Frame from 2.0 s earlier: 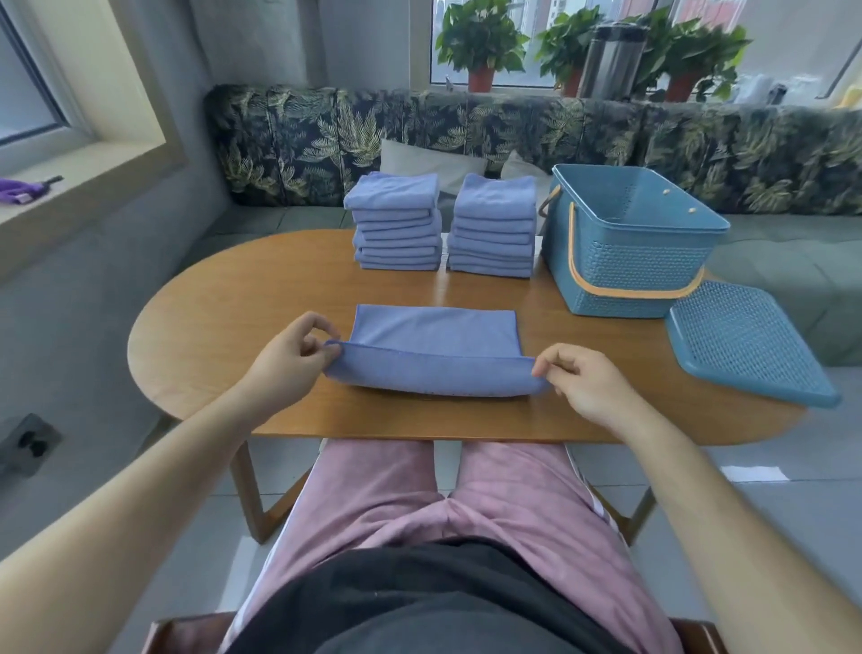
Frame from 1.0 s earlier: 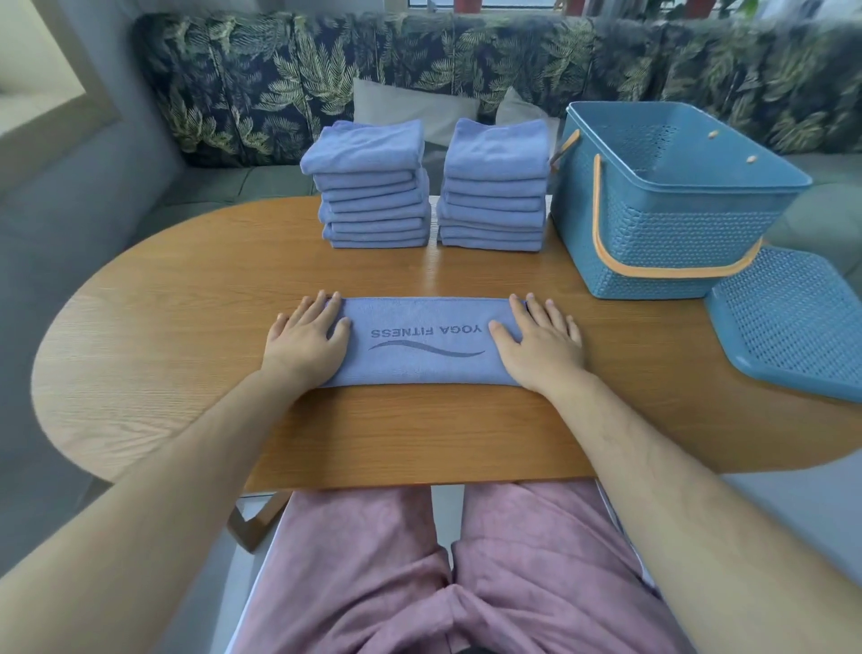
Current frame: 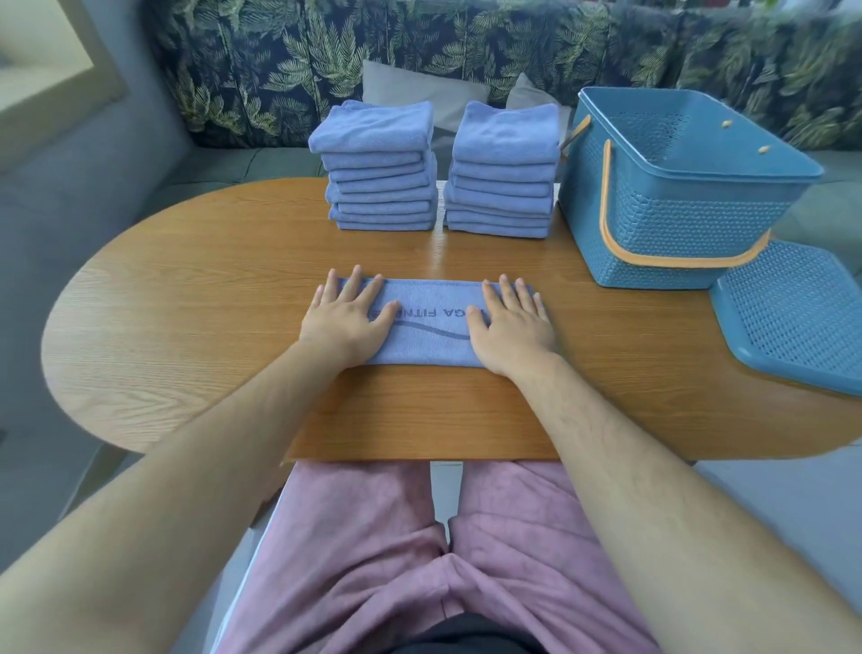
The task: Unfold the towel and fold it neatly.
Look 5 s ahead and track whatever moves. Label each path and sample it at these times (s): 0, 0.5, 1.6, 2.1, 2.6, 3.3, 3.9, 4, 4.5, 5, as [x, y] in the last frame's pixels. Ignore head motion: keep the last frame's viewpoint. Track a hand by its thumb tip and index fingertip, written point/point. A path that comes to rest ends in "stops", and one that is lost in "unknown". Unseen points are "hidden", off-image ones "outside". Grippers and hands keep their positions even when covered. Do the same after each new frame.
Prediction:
blue towel with Yoga Fitness print: [428, 322] [431, 315] [436, 338] [433, 339] [435, 345] [443, 378] [444, 357] [445, 357] [448, 356] [450, 370]
left hand: [395, 303]/[377, 276] [423, 315]/[432, 291] [421, 429]/[423, 385] [408, 404]/[401, 390] [386, 404]/[392, 390] [388, 377]/[386, 374] [416, 400]/[406, 325] [414, 392]/[401, 326] [407, 371]/[397, 362] [413, 393]/[415, 356]
right hand: [478, 305]/[491, 280] [430, 334]/[443, 329] [471, 422]/[461, 402] [488, 433]/[462, 396] [483, 393]/[470, 383] [494, 395]/[492, 391] [488, 390]/[483, 353] [487, 391]/[482, 366] [492, 392]/[485, 356] [494, 390]/[486, 359]

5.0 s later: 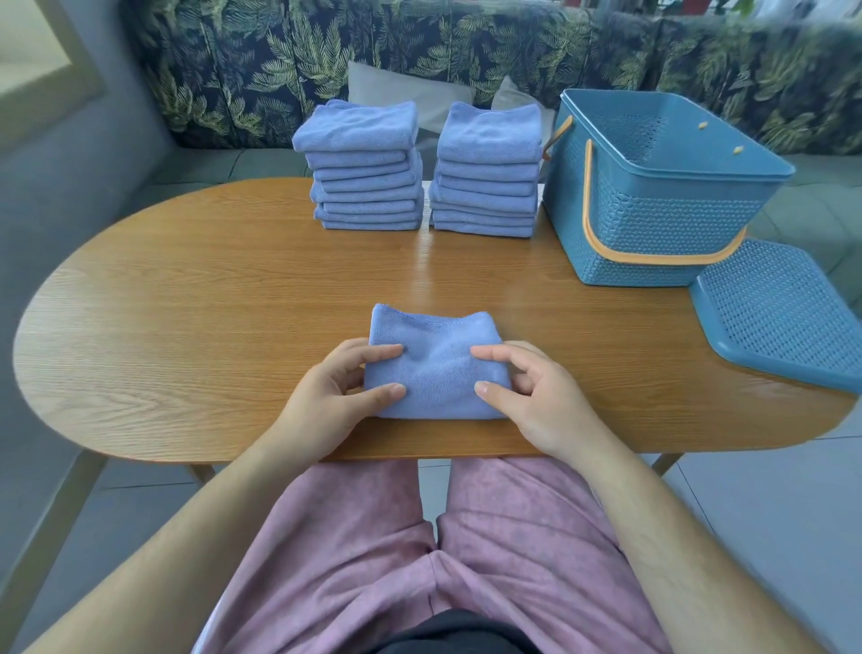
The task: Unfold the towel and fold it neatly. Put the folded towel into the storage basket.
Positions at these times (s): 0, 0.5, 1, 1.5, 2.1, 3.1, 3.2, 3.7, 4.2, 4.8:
blue towel with Yoga Fitness print: [436, 365] [440, 362] [442, 361] [449, 335] [495, 78] [441, 113] [434, 106] [480, 37] [662, 24] [621, 168]
left hand: [400, 389]/[402, 352] [408, 367]/[396, 343] [433, 387]/[421, 340] [426, 352]/[422, 313] [472, 77]/[471, 58] [417, 108]/[423, 69] [410, 107]/[416, 70] [450, 36]/[459, 12] [634, 25]/[631, 19] [616, 159]/[606, 168]
right hand: [480, 385]/[472, 355] [485, 384]/[487, 355] [459, 385]/[473, 344] [478, 360]/[479, 322] [524, 91]/[528, 60] [487, 132]/[464, 109] [475, 122]/[455, 101] [495, 49]/[499, 38] [694, 17]/[691, 16] [653, 180]/[643, 175]

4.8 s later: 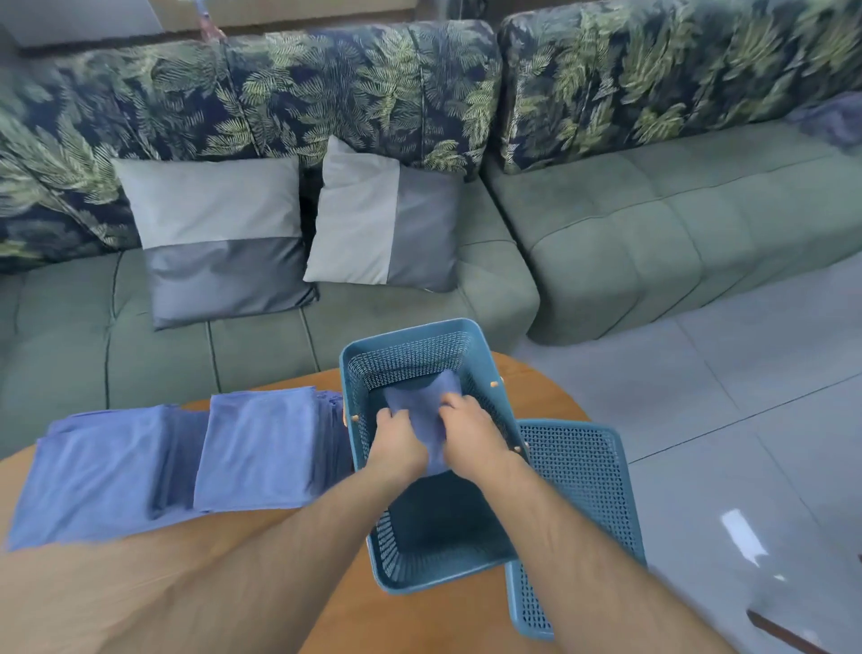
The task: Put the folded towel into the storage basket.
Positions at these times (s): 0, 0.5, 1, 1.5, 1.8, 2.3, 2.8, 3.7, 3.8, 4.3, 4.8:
blue towel with Yoga Fitness print: [426, 415] [413, 398] [416, 401] [422, 408] stops
folded blue towel: [259, 448] [259, 448] [259, 448] [259, 448] [259, 448] [254, 436] [244, 459] [435, 471] [434, 472] [434, 488] [434, 494]
left hand: [410, 438]/[409, 423] [401, 409]/[387, 390] [402, 429]/[399, 386] [359, 426]/[358, 413] [269, 464]/[260, 433] [235, 470]/[224, 442] [223, 494]/[232, 462] [431, 499]/[429, 490] [429, 494]/[422, 482] [422, 491]/[415, 469] [406, 442]/[412, 431]
right hand: [453, 443]/[448, 425] [434, 410]/[432, 381] [436, 431]/[421, 384] [377, 440]/[369, 419] [295, 471]/[286, 445] [278, 467]/[288, 443] [284, 488]/[268, 447] [452, 506]/[449, 474] [449, 503]/[445, 471] [449, 508]/[436, 456] [425, 452]/[414, 418]

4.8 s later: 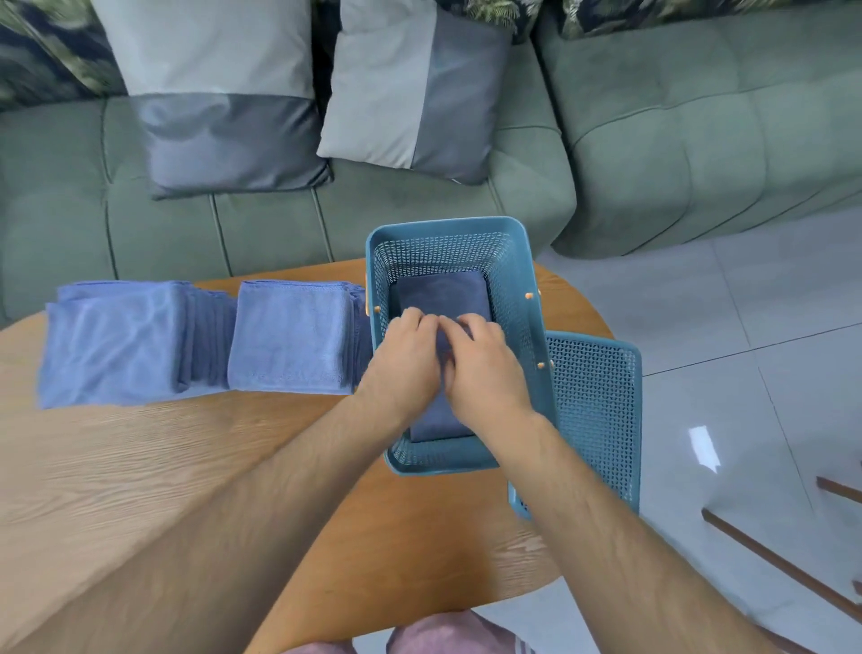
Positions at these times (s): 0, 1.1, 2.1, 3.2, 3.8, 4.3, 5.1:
folded blue towel: [113, 342] [114, 341] [279, 331] [436, 306] [447, 306] stops
folded blue towel: [290, 336] [290, 336] [290, 336] [290, 336] [290, 336] [290, 326] [285, 358]
left hand: [430, 344]/[437, 333] [60, 378]/[65, 354] [236, 373]/[244, 332] [421, 331]/[411, 295] [330, 341]/[329, 297] [271, 361]/[256, 325] [267, 395]/[270, 343]
right hand: [450, 355]/[440, 320] [141, 368]/[154, 344] [317, 372]/[313, 304] [454, 329]/[444, 287] [365, 330]/[355, 286] [312, 372]/[315, 329] [312, 401]/[306, 335]

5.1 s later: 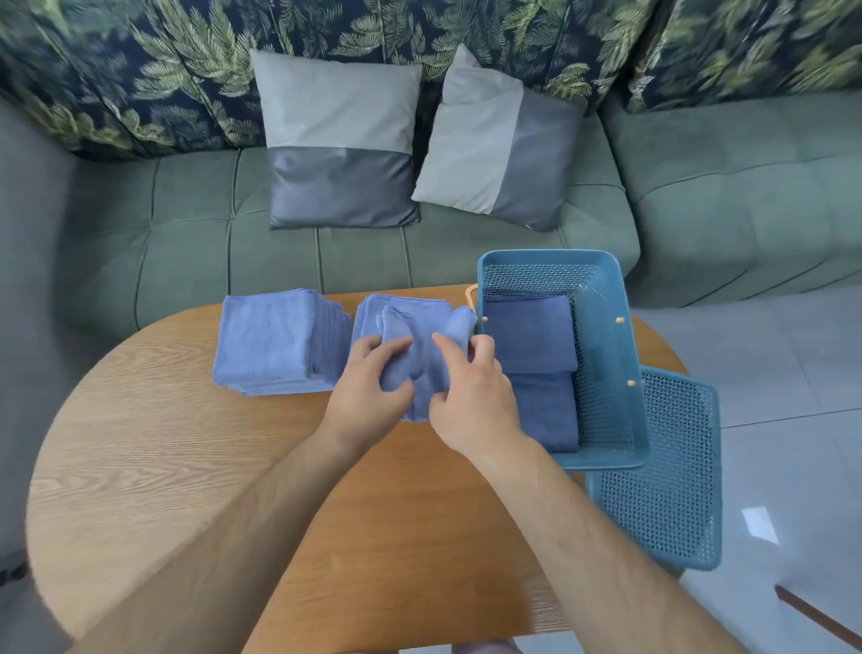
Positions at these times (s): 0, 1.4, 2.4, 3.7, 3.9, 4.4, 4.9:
folded blue towel: [424, 351] [532, 408] stops
folded blue towel: [370, 318] [370, 318] [407, 335] [446, 333] [515, 316] [533, 317] [529, 322]
left hand: [404, 382]/[408, 339] [518, 400]/[514, 381] [397, 380]/[382, 344] [433, 373]/[438, 328] [502, 357]/[502, 310] [526, 348]/[519, 328] [510, 338]/[508, 313]
right hand: [442, 390]/[439, 334] [549, 427]/[533, 381] [423, 379]/[427, 357] [473, 364]/[470, 320] [522, 356]/[539, 309] [547, 347]/[555, 308] [544, 354]/[530, 307]

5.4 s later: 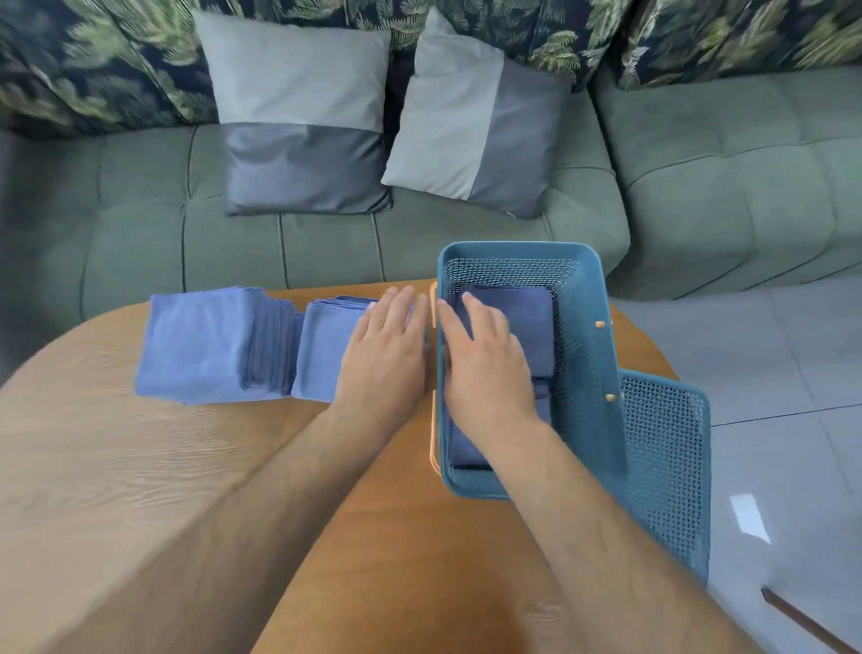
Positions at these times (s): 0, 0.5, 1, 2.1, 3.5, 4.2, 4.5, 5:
folded blue towel: [197, 342] [197, 342] [190, 340] [167, 427] [499, 420] [520, 415] stops
left hand: [419, 341]/[415, 294] [196, 373]/[181, 336] [173, 369]/[161, 342] [125, 454]/[153, 412] [479, 416]/[475, 393] [408, 379]/[398, 360] [268, 385]/[257, 368] [188, 379]/[182, 355]
right hand: [453, 354]/[445, 294] [233, 375]/[225, 331] [212, 366]/[224, 338] [203, 431]/[204, 384] [526, 437]/[511, 401] [435, 372]/[429, 329] [289, 383]/[285, 346] [224, 372]/[239, 354]

